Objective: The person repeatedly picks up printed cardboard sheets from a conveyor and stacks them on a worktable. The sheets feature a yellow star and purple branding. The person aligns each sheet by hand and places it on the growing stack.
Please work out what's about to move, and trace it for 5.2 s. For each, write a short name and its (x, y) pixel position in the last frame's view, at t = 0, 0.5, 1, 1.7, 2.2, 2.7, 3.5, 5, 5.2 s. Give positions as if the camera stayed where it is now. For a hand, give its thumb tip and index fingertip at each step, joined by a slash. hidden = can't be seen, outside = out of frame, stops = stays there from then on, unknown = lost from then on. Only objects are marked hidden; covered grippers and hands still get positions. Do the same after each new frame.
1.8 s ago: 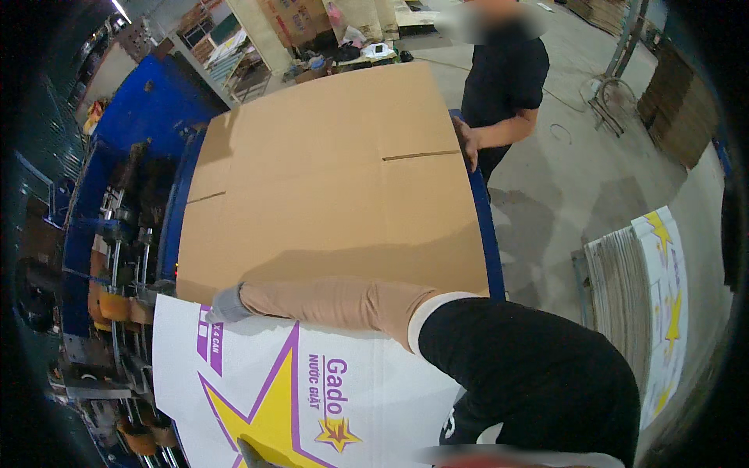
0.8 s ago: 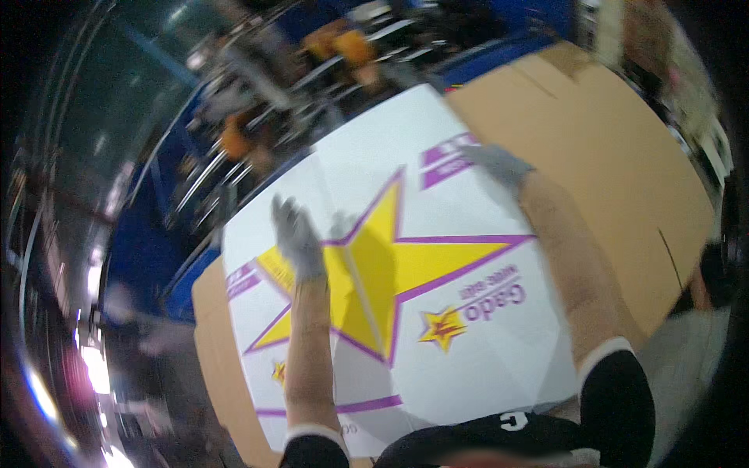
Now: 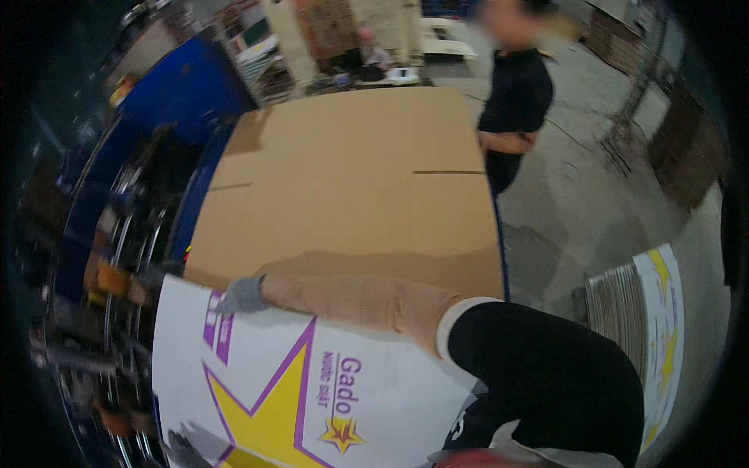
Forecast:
cardboard box blank with yellow star print: (293, 404) (288, 396) (289, 402) (291, 400) (293, 418) (293, 408) (297, 413) outside outside
left hand: (164, 431)/(158, 428) (235, 448)/(216, 448) (239, 448)/(219, 449) (239, 448)/(219, 449) (239, 450)/(218, 451) (247, 450)/(228, 447) (249, 448)/(231, 444) (314, 441)/(282, 449) (307, 454)/(280, 456)
right hand: (216, 314)/(227, 310) (213, 314)/(233, 310) (214, 314)/(233, 309) (215, 313)/(234, 310) (218, 312)/(237, 307) (216, 313)/(236, 309) (221, 319)/(236, 310) (328, 357)/(304, 326) (328, 363)/(304, 338)

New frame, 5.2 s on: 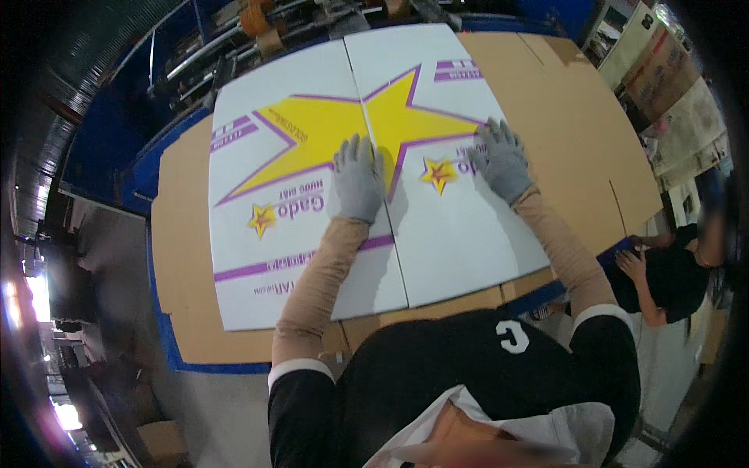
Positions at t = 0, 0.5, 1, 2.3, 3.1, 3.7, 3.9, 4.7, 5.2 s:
cardboard box blank with yellow star print: (374, 175) (369, 184) (378, 221) (329, 180) (329, 180) (329, 180) hidden hidden hidden
cardboard box blank with yellow star print: (568, 146) (568, 146) (568, 146) (362, 269) (395, 330) (422, 296) (420, 277) (408, 265) (391, 254)
left hand: (380, 160)/(361, 139) (341, 320)/(324, 276) (314, 285)/(328, 262) (246, 386)/(239, 389) (273, 432)/(262, 424) (320, 415)/(316, 406) (251, 413)/(240, 408) (325, 394)/(331, 384) (338, 390)/(351, 378)
right hand: (474, 152)/(484, 128) (499, 276)/(498, 237) (494, 253)/(493, 223) (505, 324)/(511, 311) (487, 347)/(444, 350) (447, 314)/(424, 317) (552, 346)/(562, 337) (515, 371)/(517, 358) (455, 372)/(446, 359)

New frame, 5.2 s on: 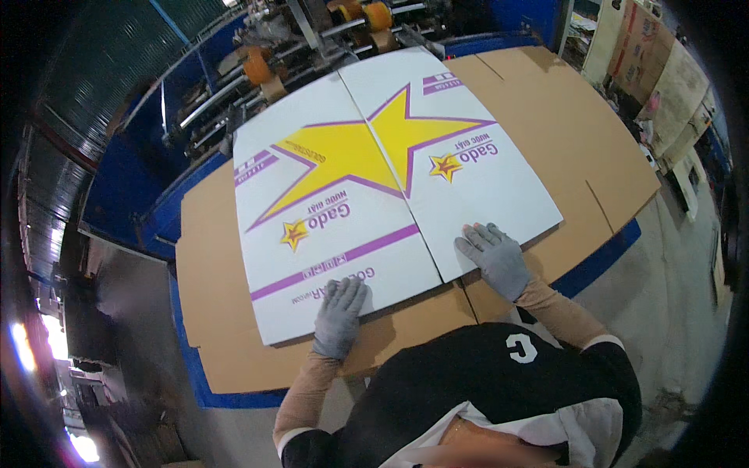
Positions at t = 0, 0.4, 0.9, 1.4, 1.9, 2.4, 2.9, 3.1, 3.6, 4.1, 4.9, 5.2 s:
cardboard box blank with yellow star print: (392, 193) (403, 186) (393, 167) (382, 166) (424, 146) (400, 162) (394, 155) (395, 161) (350, 91) (331, 67) stops
cardboard box blank with yellow star print: (562, 146) (562, 146) (562, 146) (562, 146) (562, 146) (562, 146) (562, 146) (562, 146) (562, 146) (386, 212) (368, 214) (426, 204)
left hand: (350, 310)/(362, 286) (354, 311)/(360, 282) (368, 113)/(378, 121) (377, 99)/(380, 110) (388, 119)/(395, 129) (395, 151)/(381, 152) (424, 288)/(398, 244) (390, 309)/(354, 272) (320, 177)/(293, 158) (251, 360)/(242, 378) (235, 374)/(214, 356) (364, 319)/(375, 292)
right hand: (479, 257)/(461, 239) (475, 261)/(460, 245) (465, 139)/(466, 130) (443, 79)/(446, 85) (484, 121)/(481, 143) (485, 128)/(495, 129) (500, 269)/(490, 231) (502, 258)/(493, 220) (430, 120)/(433, 94) (473, 151)/(476, 138) (492, 179)/(481, 190) (470, 90)/(443, 115)

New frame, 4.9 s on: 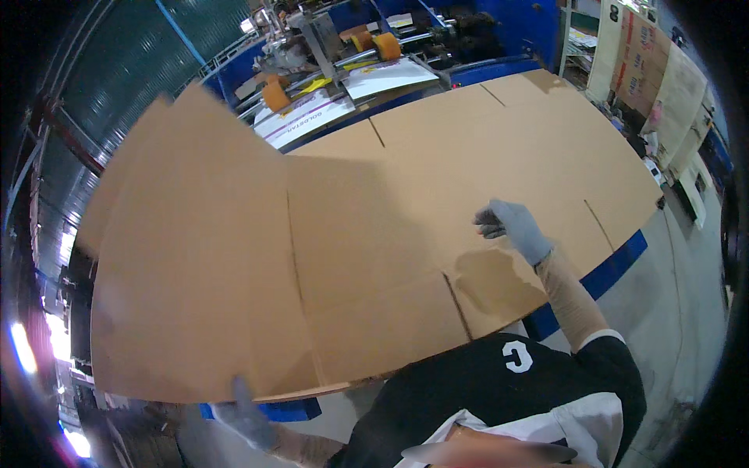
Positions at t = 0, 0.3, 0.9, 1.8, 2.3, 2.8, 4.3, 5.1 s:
cardboard box blank with yellow star print: (374, 240) (434, 232) (432, 224) (429, 209) (417, 216) (420, 202) (435, 176) (419, 180)
left hand: (240, 383)/(222, 366) (368, 338)/(379, 312) (290, 323)/(276, 310) (372, 319)/(383, 295) (378, 322)/(389, 299) (384, 328)/(389, 297) (406, 157)/(415, 166) (415, 333)/(394, 292)
right hand: (491, 204)/(482, 216) (468, 120)/(444, 145) (583, 209)/(584, 201) (532, 232)/(518, 207) (486, 275)/(471, 261) (481, 295)/(464, 277) (497, 151)/(501, 171) (523, 288)/(512, 252)

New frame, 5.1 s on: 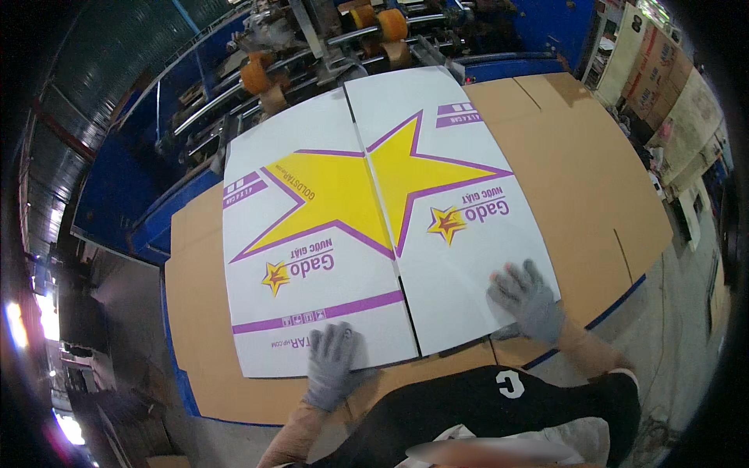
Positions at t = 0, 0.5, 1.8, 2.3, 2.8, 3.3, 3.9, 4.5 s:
cardboard box blank with yellow star print: (384, 222) (353, 134) (211, 197) (211, 197) (211, 197) hidden hidden hidden
cardboard box blank with yellow star print: (579, 175) (579, 175) (281, 369) (437, 285) (423, 285) (424, 332) (410, 309) (425, 416)
left hand: (373, 369)/(353, 329) (309, 226)/(291, 197) (222, 425)/(210, 415) (365, 401)/(377, 386) (236, 383)/(224, 375) (206, 392)/(193, 382) (345, 373)/(358, 351) (336, 347)/(347, 326)
right hand: (496, 338)/(491, 297) (446, 174)/(452, 142) (511, 241)/(493, 257) (458, 163)/(435, 167) (599, 265)/(609, 254) (646, 326)/(649, 309) (479, 336)/(464, 318) (464, 314)/(449, 300)

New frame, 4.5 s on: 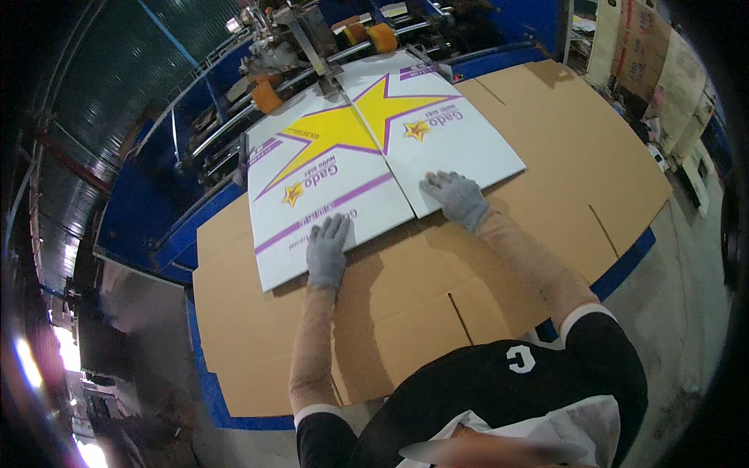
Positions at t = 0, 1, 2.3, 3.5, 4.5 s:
cardboard box blank with yellow star print: (380, 164) (317, 185) (317, 185) hidden hidden
cardboard box blank with yellow star print: (445, 257) (392, 293) (489, 292) (437, 262) (427, 287)
left hand: (337, 244)/(345, 220) (266, 427)/(263, 426) (390, 391)/(386, 372) (397, 362)/(407, 339) (407, 401)/(392, 389)
right hand: (440, 196)/(424, 185) (537, 242)/(535, 231) (492, 219)/(467, 230) (515, 310)/(498, 293) (516, 320)/(519, 298)

